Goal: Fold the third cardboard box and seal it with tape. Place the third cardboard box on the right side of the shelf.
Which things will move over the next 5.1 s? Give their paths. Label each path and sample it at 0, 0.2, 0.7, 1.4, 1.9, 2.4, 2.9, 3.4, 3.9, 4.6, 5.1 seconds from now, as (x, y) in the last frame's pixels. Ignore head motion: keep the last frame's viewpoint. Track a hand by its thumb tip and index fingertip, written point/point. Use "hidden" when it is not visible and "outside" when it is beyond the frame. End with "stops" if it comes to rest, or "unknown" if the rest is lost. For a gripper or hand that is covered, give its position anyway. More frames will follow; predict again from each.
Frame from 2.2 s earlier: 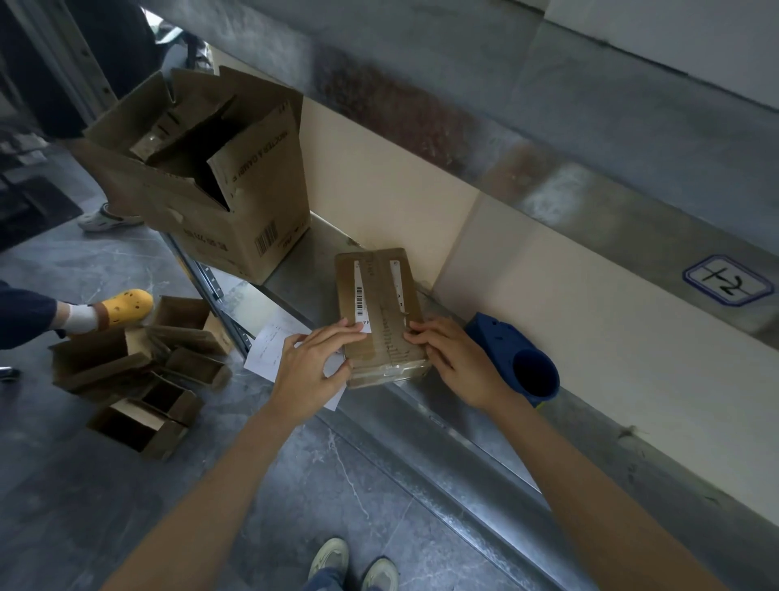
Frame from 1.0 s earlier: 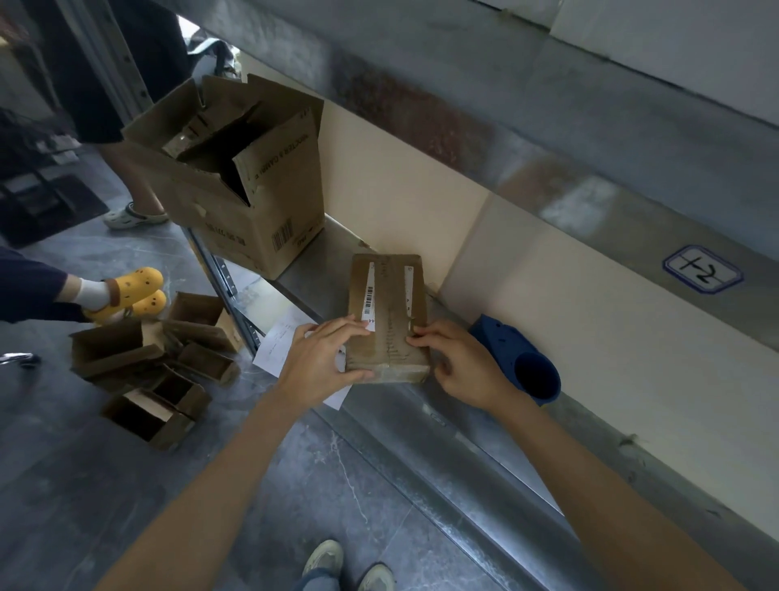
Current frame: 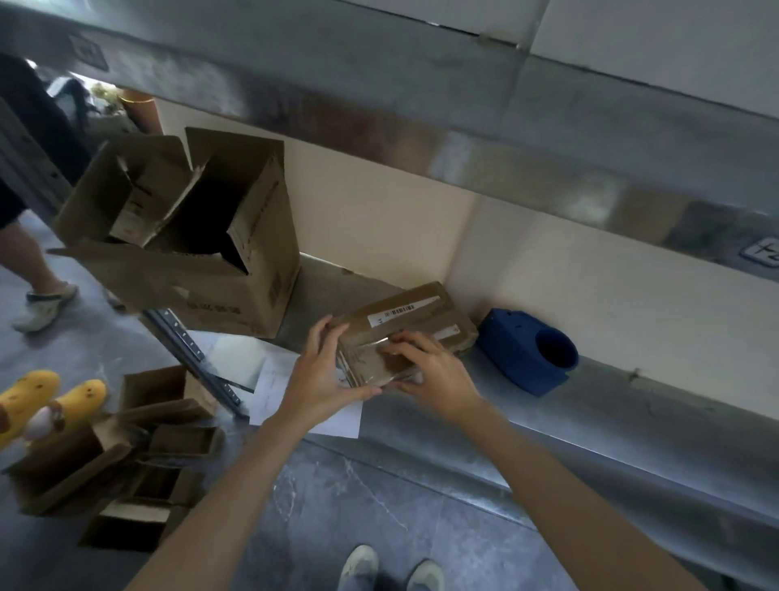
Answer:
small flat cardboard box with white labels: (402, 333) (399, 343) (398, 335) (397, 335) (397, 335) (398, 337) (401, 335) (397, 326) (454, 275) (763, 417) outside
left hand: (381, 391)/(349, 325) (366, 384)/(346, 317) (350, 355)/(352, 316) (348, 356)/(350, 315) (386, 327)/(363, 286) (388, 333)/(363, 286) (380, 344)/(351, 286) (358, 349)/(343, 300) (420, 308)/(401, 245) outside outside
right hand: (389, 387)/(385, 349) (427, 374)/(429, 322) (451, 372)/(444, 331) (439, 364)/(443, 324) (414, 328)/(424, 295) (415, 333)/(426, 300) (421, 333)/(439, 299) (421, 357)/(449, 311) (485, 327)/(530, 280) outside outside

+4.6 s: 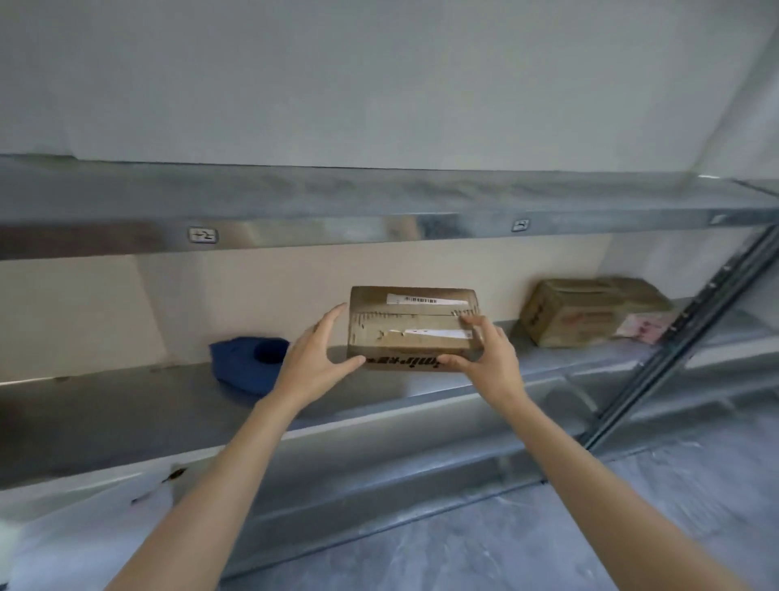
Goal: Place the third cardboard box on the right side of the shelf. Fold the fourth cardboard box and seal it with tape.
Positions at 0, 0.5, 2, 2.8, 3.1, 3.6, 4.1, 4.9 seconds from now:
small flat cardboard box with white labels: (414, 329) (485, 333) (489, 337) (480, 335) stops
Procter & Gamble cardboard box: outside outside outside outside outside outside outside (23, 391)
left hand: (366, 355)/(346, 300) (445, 332)/(432, 293) (451, 328)/(432, 300) (205, 359)/(160, 333) (21, 384)/outside outside outside outside
right hand: (440, 356)/(461, 319) (518, 349)/(531, 321) (509, 324)/(505, 312) (270, 324)/(267, 289) (154, 342)/(151, 303) (24, 349)/(14, 312) outside (16, 348)/(32, 331)

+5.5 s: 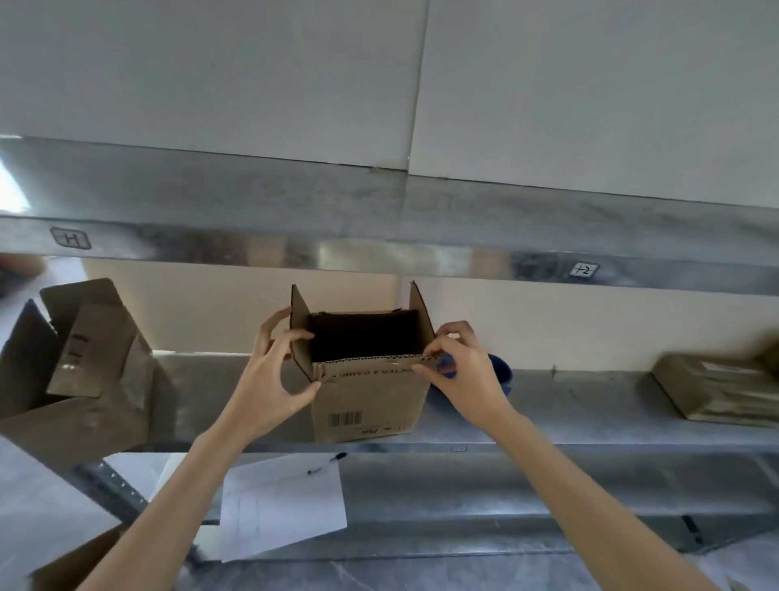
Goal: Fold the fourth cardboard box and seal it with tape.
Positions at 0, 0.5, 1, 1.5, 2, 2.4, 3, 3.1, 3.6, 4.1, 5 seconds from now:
Procter & Gamble cardboard box: (365, 372) (371, 371) (379, 374) (380, 371) (382, 369) (374, 376) (373, 375) (374, 375) (372, 376) (372, 376) (399, 374)
left hand: (322, 384)/(316, 338) (339, 338)/(324, 323) (346, 378)/(327, 342) (346, 389)/(328, 356) (344, 385)/(334, 352) (364, 391)/(348, 350) (344, 371)/(332, 350) (344, 372)/(333, 352) (339, 365)/(322, 328) (346, 366)/(347, 337) (389, 366)/(375, 339)
right hand: (417, 368)/(425, 360) (412, 323)/(409, 317) (416, 321)/(409, 311) (408, 310)/(406, 298) (410, 309)/(407, 300) (420, 322)/(399, 318) (403, 356)/(410, 365) (406, 356)/(416, 369) (403, 357)/(423, 330) (407, 355)/(404, 336) (465, 387)/(473, 349)

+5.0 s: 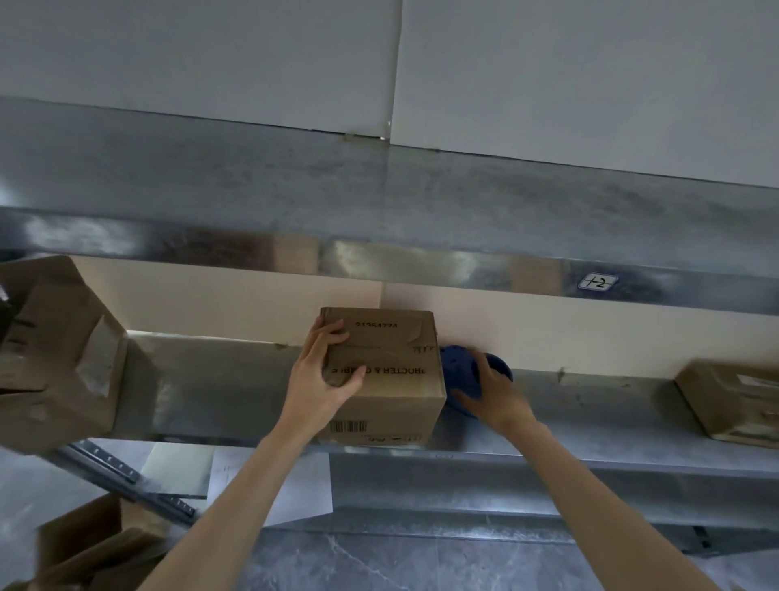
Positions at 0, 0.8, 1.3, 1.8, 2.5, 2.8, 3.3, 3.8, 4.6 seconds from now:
Procter & Gamble cardboard box: (380, 375) (376, 373) (376, 375) (379, 376) (381, 382) (383, 394) (383, 393) (379, 393) (379, 399)
blue tape dispenser: (473, 379) (471, 379) (473, 387) (472, 390) (476, 345) (388, 355) (382, 353) (380, 348) (380, 372)
left hand: (364, 370)/(350, 339) (368, 365)/(350, 336) (368, 368)/(350, 337) (369, 367)/(350, 337) (366, 378)/(352, 341) (368, 381)/(339, 332) (365, 379)/(338, 333) (355, 375)/(341, 333) (326, 336)/(355, 323)
right hand: (455, 390)/(469, 348) (466, 400)/(461, 340) (464, 409)/(460, 348) (461, 403)/(464, 348) (475, 343)/(476, 302) (386, 349)/(375, 314) (382, 352)/(367, 320) (376, 343)/(361, 304) (379, 371)/(357, 335)

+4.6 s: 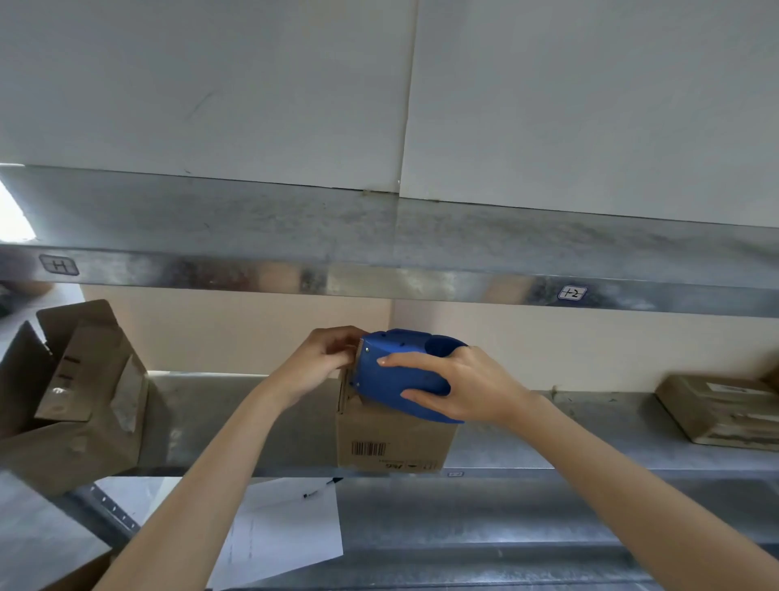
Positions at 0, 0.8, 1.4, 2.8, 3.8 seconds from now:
blue tape dispenser: (409, 374) (415, 367) (462, 370) (474, 367) (470, 371)
left hand: (351, 356)/(376, 343) (345, 341)/(354, 326) (338, 362)/(325, 314) (330, 366)/(324, 345) (350, 359)/(347, 345)
right hand: (405, 378)/(384, 348) (408, 383)/(386, 343) (450, 384)/(433, 339) (454, 371)/(439, 343) (454, 375)/(441, 345)

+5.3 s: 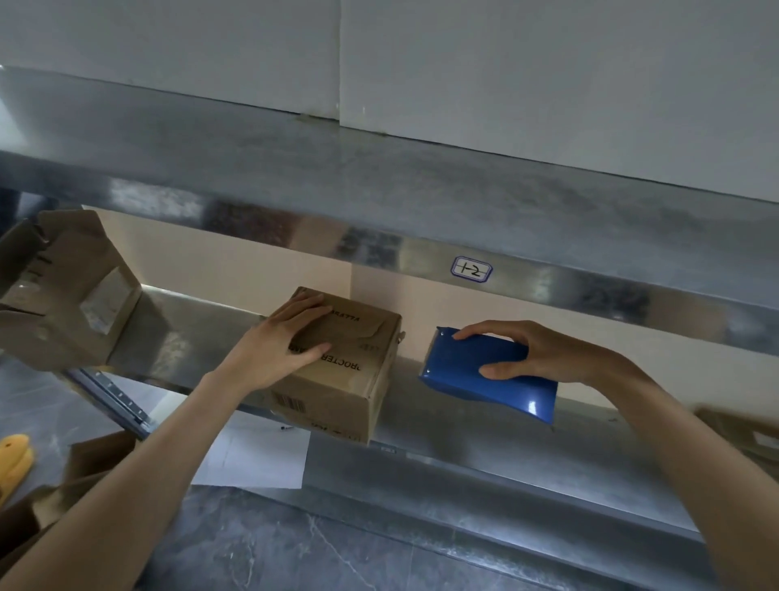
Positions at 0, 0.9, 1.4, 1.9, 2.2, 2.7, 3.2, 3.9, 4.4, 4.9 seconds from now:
Procter & Gamble cardboard box: (337, 364) (327, 364) (314, 360) (316, 363) (315, 360) (309, 359) (311, 358) (313, 359) (312, 361) (306, 359)
blue tape dispenser: (489, 373) (422, 392) (420, 386) (364, 369) stops
left hand: (329, 344)/(330, 302) (331, 343)/(325, 301) (316, 349)/(310, 302) (316, 350)/(313, 304) (312, 355)/(310, 306) (296, 356)/(312, 303) (297, 356)/(315, 308) (297, 334)/(300, 295) (291, 368)/(313, 309) (271, 359)/(297, 316)
right hand: (478, 369)/(455, 336) (410, 387)/(411, 351) (415, 395)/(422, 352) (360, 323)/(383, 298) (350, 324)/(380, 297) (316, 343)/(332, 306) (312, 348)/(317, 321) (334, 332)/(370, 301) (322, 345)/(329, 314) (338, 336)/(349, 310)

